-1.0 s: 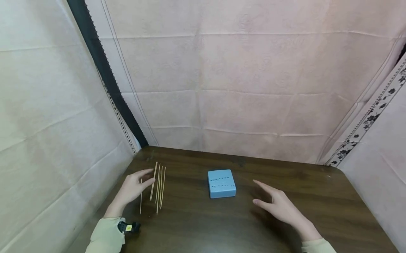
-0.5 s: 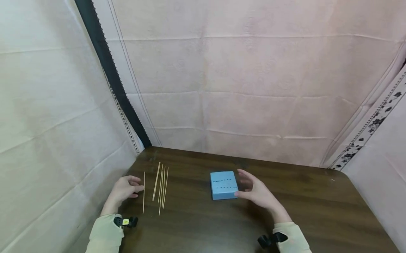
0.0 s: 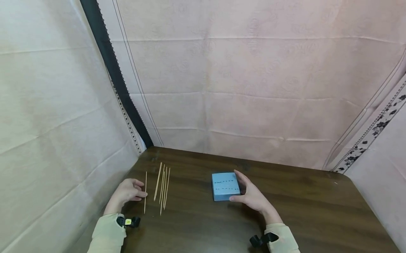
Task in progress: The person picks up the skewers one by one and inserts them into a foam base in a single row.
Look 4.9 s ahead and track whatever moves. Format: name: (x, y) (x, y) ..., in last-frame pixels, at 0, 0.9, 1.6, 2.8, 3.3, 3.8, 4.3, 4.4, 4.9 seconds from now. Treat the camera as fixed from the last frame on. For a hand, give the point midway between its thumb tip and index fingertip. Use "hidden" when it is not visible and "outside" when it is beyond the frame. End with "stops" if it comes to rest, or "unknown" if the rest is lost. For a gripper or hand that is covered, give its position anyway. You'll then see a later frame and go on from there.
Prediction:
thin bamboo skewer: (146, 193) (144, 192) (142, 193) (140, 191) (141, 188) (146, 182) (149, 173) (152, 171) (168, 162)
left hand: (144, 190) (144, 193) (143, 194) (141, 192) (142, 188) (147, 184) (152, 173) (154, 172) (171, 165)

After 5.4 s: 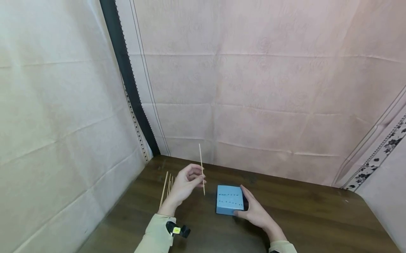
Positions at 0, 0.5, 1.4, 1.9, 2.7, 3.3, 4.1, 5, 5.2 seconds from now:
thin bamboo skewer: (202, 169) (226, 170) (242, 185) (245, 186) stops
left hand: (202, 173) (227, 179) (241, 190) (243, 192) (243, 193) stops

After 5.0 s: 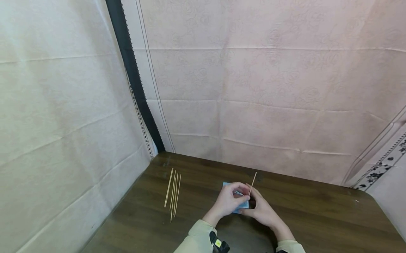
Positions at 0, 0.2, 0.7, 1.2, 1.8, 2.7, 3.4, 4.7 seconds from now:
left hand: (249, 194) (249, 194) (248, 193) (243, 190) (200, 184) (167, 181) (167, 186) (162, 187)

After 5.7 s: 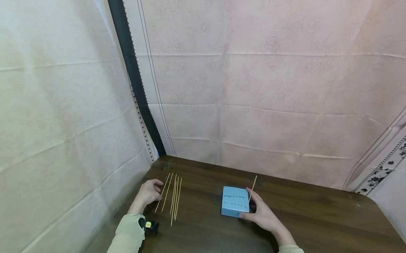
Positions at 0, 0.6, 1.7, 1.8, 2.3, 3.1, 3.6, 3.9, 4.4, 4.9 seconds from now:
thin bamboo skewer: (162, 193) (161, 192) (160, 182) (161, 179) (178, 168) (201, 171) (214, 171) (222, 173) (233, 178) (240, 182)
left hand: (160, 192) (159, 191) (159, 182) (160, 179) (178, 172) (201, 173) (214, 176) (223, 181) (233, 186) (240, 189)

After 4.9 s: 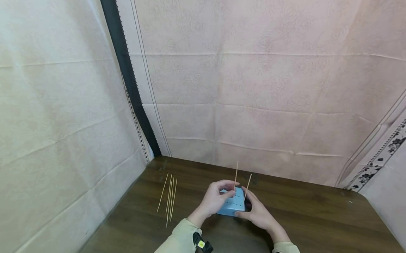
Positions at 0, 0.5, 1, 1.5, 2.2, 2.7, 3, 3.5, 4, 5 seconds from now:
thin bamboo skewer: (235, 181) (239, 183) (239, 185) (239, 186) stops
left hand: (235, 187) (238, 190) (239, 191) stops

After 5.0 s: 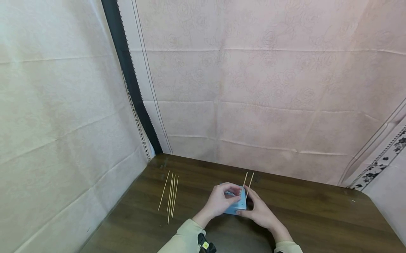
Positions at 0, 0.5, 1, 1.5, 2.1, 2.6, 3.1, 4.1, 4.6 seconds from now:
left hand: (240, 193) (240, 193) (233, 189) (214, 185) (192, 183) (175, 183) (164, 185) (163, 190) (162, 189)

